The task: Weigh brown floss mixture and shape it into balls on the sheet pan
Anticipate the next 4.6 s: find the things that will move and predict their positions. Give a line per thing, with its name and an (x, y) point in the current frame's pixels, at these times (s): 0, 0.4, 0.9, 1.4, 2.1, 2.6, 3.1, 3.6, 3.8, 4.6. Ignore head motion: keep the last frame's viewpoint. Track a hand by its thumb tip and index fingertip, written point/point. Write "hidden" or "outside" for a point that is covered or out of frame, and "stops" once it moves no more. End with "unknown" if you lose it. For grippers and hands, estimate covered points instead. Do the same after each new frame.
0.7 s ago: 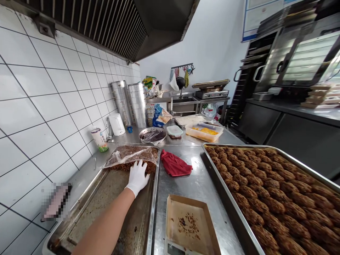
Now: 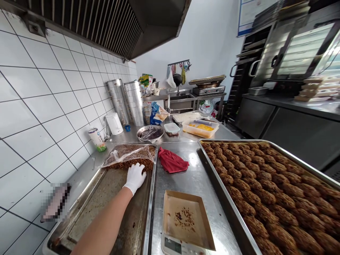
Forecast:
brown floss ball: hidden (136, 180) (137, 209) (137, 214) (139, 212) (140, 213) (138, 217) (141, 231) (140, 218) (129, 231)
left hand: (146, 173)/(144, 169) (138, 183)/(141, 182) (134, 219)/(145, 212) (133, 225)/(146, 207) (121, 215)/(130, 202) (89, 203)/(121, 184) (109, 226)/(120, 194) (146, 246)/(151, 217) (124, 194)/(128, 191) (128, 167)/(125, 163)

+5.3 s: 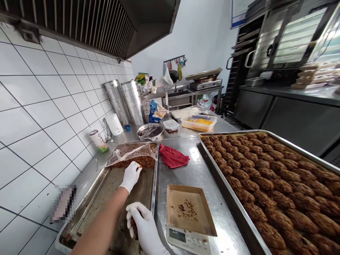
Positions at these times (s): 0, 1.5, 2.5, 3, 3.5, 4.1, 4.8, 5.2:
brown floss ball: (134, 226) (145, 208) (143, 204) (145, 215) (145, 221) (148, 212) (146, 217) (149, 221)
left hand: (142, 169)/(140, 167) (136, 179)/(136, 179) (135, 220)/(146, 205) (131, 215)/(138, 202) (130, 207)/(129, 189) (131, 215)/(135, 192) (148, 212)/(151, 204) (144, 210)/(152, 199)
right hand: (130, 206)/(128, 211) (153, 189)/(141, 191) (138, 188)/(135, 191) (140, 200)/(136, 198) (137, 204)/(135, 210) (152, 189)/(144, 189) (156, 205)/(146, 203) (150, 216)/(147, 209)

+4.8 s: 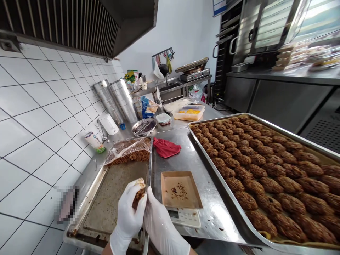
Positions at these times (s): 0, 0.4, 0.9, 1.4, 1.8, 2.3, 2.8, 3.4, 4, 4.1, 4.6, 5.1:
brown floss ball: (139, 198) (141, 200) (171, 190) (190, 195) (190, 195) (188, 193) (188, 195) (185, 192) (183, 189) stops
left hand: (141, 194)/(144, 188) (138, 193)/(145, 184) (176, 186)/(173, 194) (170, 178)/(179, 174) (178, 187)/(185, 181) (186, 196)/(191, 188) (184, 195)/(187, 196) (181, 188)/(187, 188) (158, 171)/(160, 170) (154, 172)/(156, 168) (129, 156)/(129, 153) (137, 156)/(138, 155)
right hand: (147, 187)/(139, 187) (142, 196)/(140, 192) (185, 229)/(176, 224) outside/(204, 251) outside/(201, 252) outside/(201, 253) outside/(201, 251) (208, 254)/(199, 251) (208, 250)/(199, 249) (208, 250)/(199, 250) (205, 250)/(197, 250) (207, 248)/(199, 248)

